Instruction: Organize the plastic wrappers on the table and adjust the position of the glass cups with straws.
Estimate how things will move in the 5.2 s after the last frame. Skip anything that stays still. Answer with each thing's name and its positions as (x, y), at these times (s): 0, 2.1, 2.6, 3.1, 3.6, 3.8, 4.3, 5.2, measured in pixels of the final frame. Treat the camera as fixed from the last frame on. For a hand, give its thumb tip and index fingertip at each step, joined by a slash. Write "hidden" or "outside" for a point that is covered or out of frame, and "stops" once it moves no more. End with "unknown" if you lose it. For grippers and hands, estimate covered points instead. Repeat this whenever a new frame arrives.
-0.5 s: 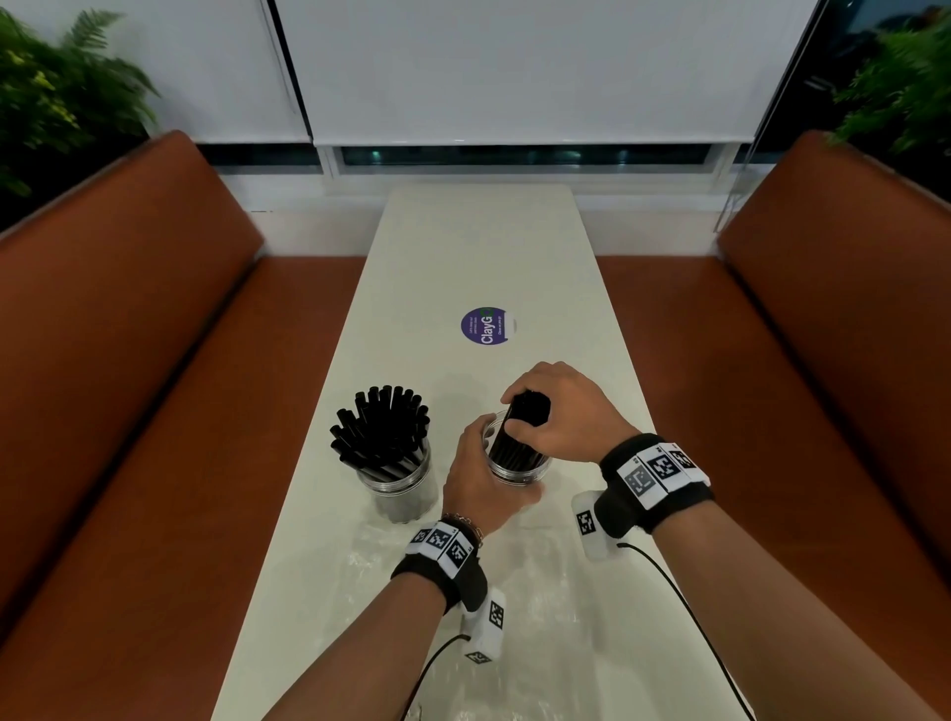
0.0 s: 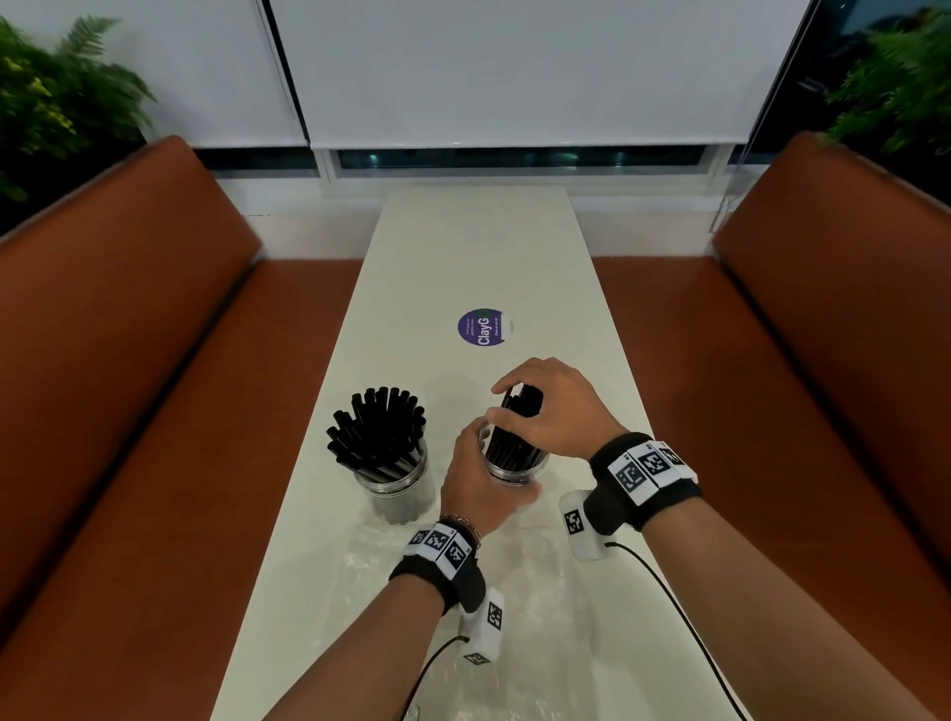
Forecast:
glass cup of thick black straws: (389, 462) (368, 436) (394, 453) stops
clear plastic wrappers: (483, 624) (483, 624) (483, 624) (483, 624) (483, 624) (483, 624) (483, 624) (459, 658)
left hand: (541, 485)/(493, 422) (408, 477)/(375, 437) (428, 476)/(376, 424) (431, 472)/(377, 415) (435, 477)/(360, 410) (410, 493)/(324, 427) outside/(345, 657) (339, 695)/(328, 678)
right hand: (490, 411)/(495, 394) (327, 430)/(344, 412) (371, 428)/(354, 424) (355, 430)/(353, 406) (357, 424)/(354, 393) (369, 451)/(363, 413) outside/(528, 646) (569, 681)/outside

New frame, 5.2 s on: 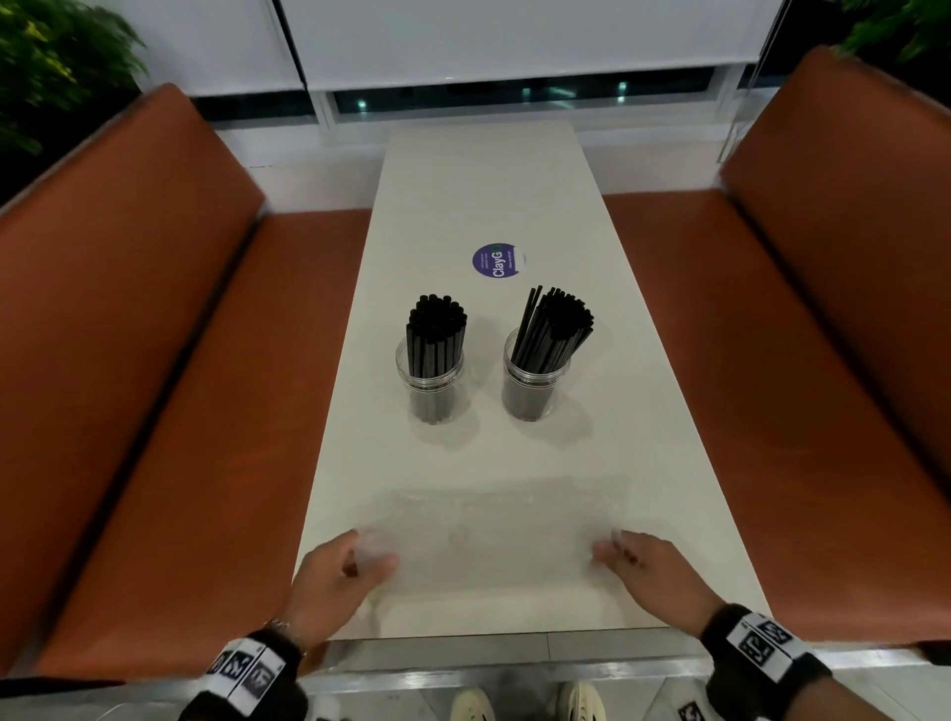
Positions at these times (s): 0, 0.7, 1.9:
clear plastic wrappers: (493, 547) (514, 539) (602, 597)
left hand: (401, 558)/(388, 550) (460, 563)/(424, 502) (538, 497)/(564, 482)
right hand: (595, 542)/(619, 575) (603, 548)/(610, 541) (664, 538)/(649, 547)

